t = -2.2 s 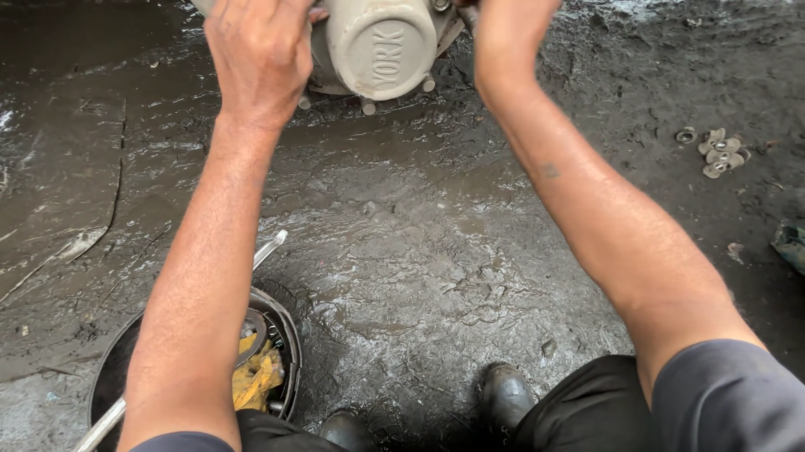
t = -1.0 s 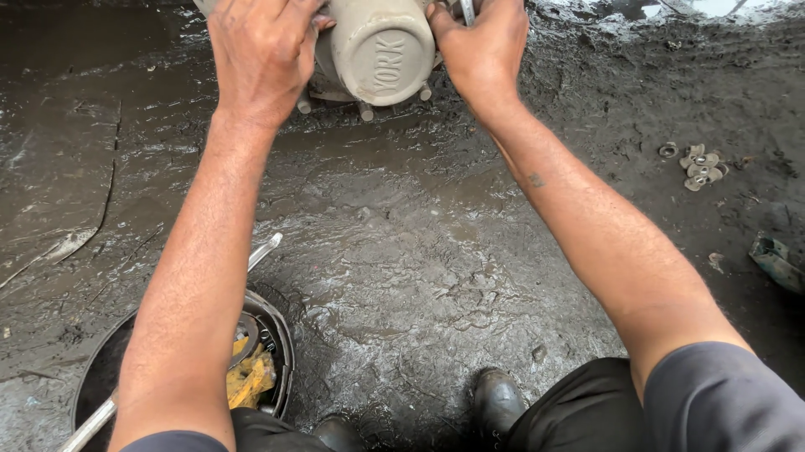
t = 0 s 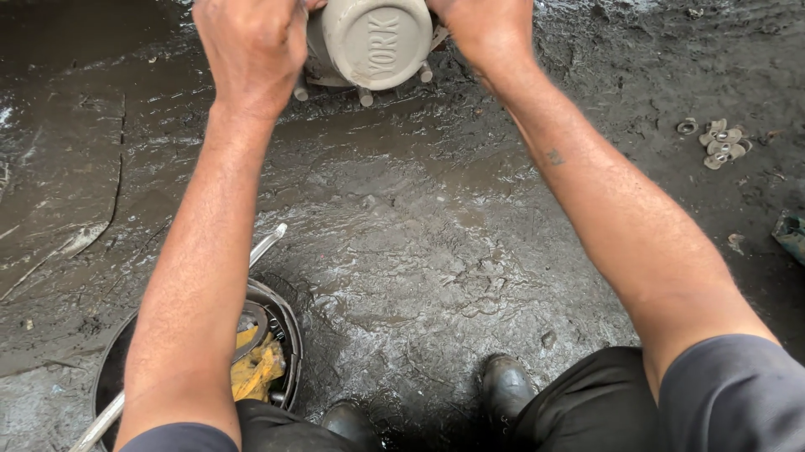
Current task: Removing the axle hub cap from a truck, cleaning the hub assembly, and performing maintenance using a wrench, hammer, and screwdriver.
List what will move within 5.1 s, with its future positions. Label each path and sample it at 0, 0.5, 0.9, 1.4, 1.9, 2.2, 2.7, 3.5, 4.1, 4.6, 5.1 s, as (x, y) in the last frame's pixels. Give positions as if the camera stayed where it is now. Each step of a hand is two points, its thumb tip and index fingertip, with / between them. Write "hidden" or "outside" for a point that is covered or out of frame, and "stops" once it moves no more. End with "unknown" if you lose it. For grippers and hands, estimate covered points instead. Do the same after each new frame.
left hand: outside (310, 1)/outside (292, 19)/outside (293, 23)/outside (297, 23)/outside (309, 10)/outside (303, 16)/outside (310, 8)/outside (310, 19)/outside (296, 16)/outside (289, 20)/outside
right hand: outside outside outside/(439, 9) outside/(447, 27) (423, 4)/(442, 15) (423, 1)/(432, 26) (428, 3)/(448, 10) (429, 3)/(442, 25) (438, 5)/(443, 28) outside/(430, 31) (424, 1)/(431, 31)

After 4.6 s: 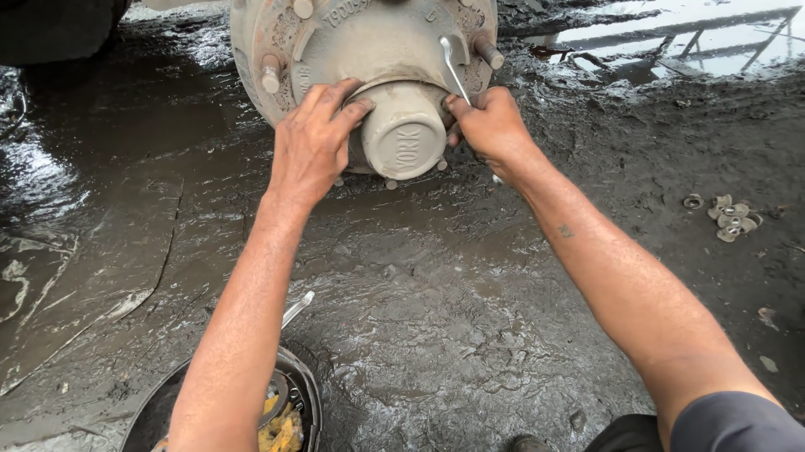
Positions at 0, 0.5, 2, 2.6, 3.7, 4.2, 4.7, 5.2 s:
silver ring wrench: (460, 85) (455, 89) (455, 90) (456, 88) (452, 84) (460, 90) (433, 143) (443, 98)
handful of small dirty bolts: hidden hidden hidden hidden hidden (415, 145) (425, 189) hidden
left hand: (344, 120)/(365, 101) (339, 124)/(367, 102) (338, 126)/(360, 108) (360, 121)/(353, 110) (354, 120)/(348, 111) (430, 139)/(424, 135) (409, 161)/(429, 172) (399, 121)/(355, 129)
right hand: (450, 104)/(449, 127) (444, 105)/(450, 127) (446, 103)/(453, 125) (445, 109)/(453, 122) (455, 107)/(460, 116) (458, 108)/(459, 123) (432, 173)/(455, 164) (415, 126)/(445, 107)

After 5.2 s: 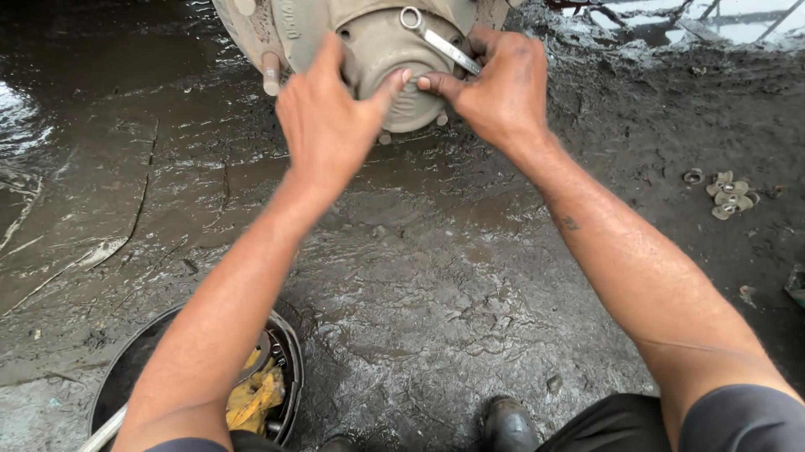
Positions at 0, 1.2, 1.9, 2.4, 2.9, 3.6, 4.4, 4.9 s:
silver ring wrench: (452, 51) (402, 208) (402, 193) (359, 175) (387, 172) (345, 172) (350, 181) (346, 161)
grey YORK axle hub cap: (402, 75) (397, 71) (390, 71) (386, 74) (391, 75) stops
left hand: (401, 75)/(350, 81) (404, 78)/(365, 110) (398, 75)/(349, 43) (397, 81)/(345, 33) (402, 83)/(347, 35) (402, 82)/(343, 49) (397, 82)/(343, 70) (400, 80)/(344, 79)
right hand: (418, 83)/(452, 62) (407, 220)/(410, 196) (384, 153)/(377, 168) (383, 127)/(373, 130) (393, 126)/(382, 134) (383, 126)/(368, 128) (381, 130)/(369, 133) (381, 122)/(364, 124)

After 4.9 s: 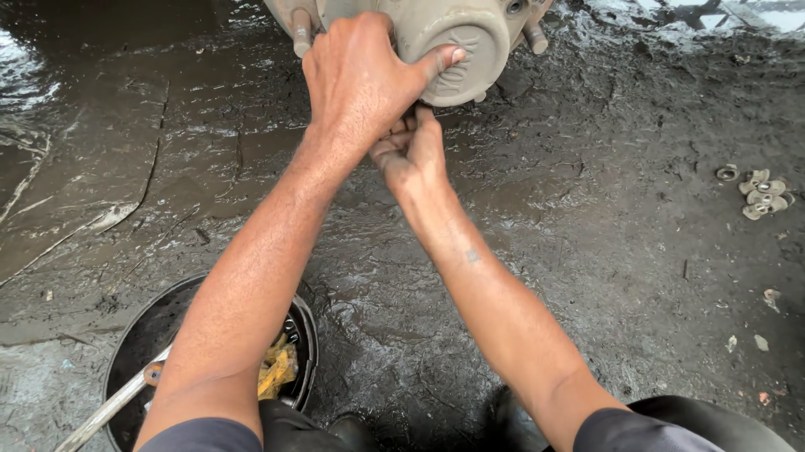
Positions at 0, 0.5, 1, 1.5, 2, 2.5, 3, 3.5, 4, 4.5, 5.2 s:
silver ring wrench: (381, 141) (428, 157) (427, 162) (401, 155) (502, 145) (496, 87) (509, 64) (536, 114) (529, 110) (520, 137) (513, 150)
grey YORK axle hub cap: (454, 49) (458, 45) (460, 46) (457, 48) (455, 47) (456, 43) (453, 51) (445, 48) (439, 43) (437, 46) (438, 51)
left hand: (457, 57)/(393, 53) (461, 58)/(396, 60) (461, 58)/(396, 61) (459, 60)/(392, 66) (455, 61)/(391, 69) (423, 53)/(398, 68) (411, 97)/(428, 101) (422, 93)/(427, 99) (419, 103)/(425, 111) stops
right hand: (421, 101)/(403, 103) (439, 105)/(428, 103) (436, 108)/(423, 109) (426, 110)/(412, 108) (438, 102)/(444, 111) (463, 56)/(509, 54) (464, 72)/(478, 74) (461, 67)/(472, 71) (453, 60)/(468, 70) (451, 49)/(479, 47) (449, 39)/(462, 90)

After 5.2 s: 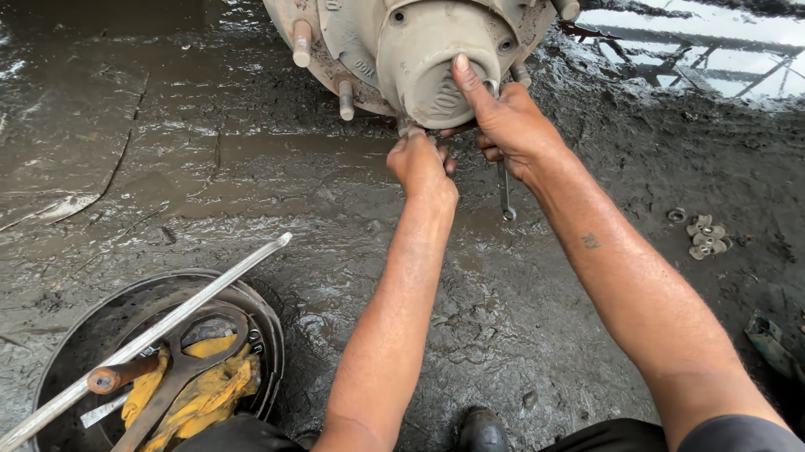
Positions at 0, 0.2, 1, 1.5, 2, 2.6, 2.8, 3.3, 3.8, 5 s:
silver ring wrench: (504, 169) (508, 174) (499, 176) (498, 173) (496, 172) (496, 173) (494, 173) (497, 172) (501, 178) (507, 188)
right hand: (458, 61)/(461, 111) (469, 51)/(457, 113) (473, 39)/(446, 107) (477, 33)/(446, 105) (474, 28)/(447, 99) (476, 29)/(447, 102) (475, 29)/(451, 101) (476, 32)/(447, 103) (478, 37)/(448, 107) (479, 50)/(448, 122)

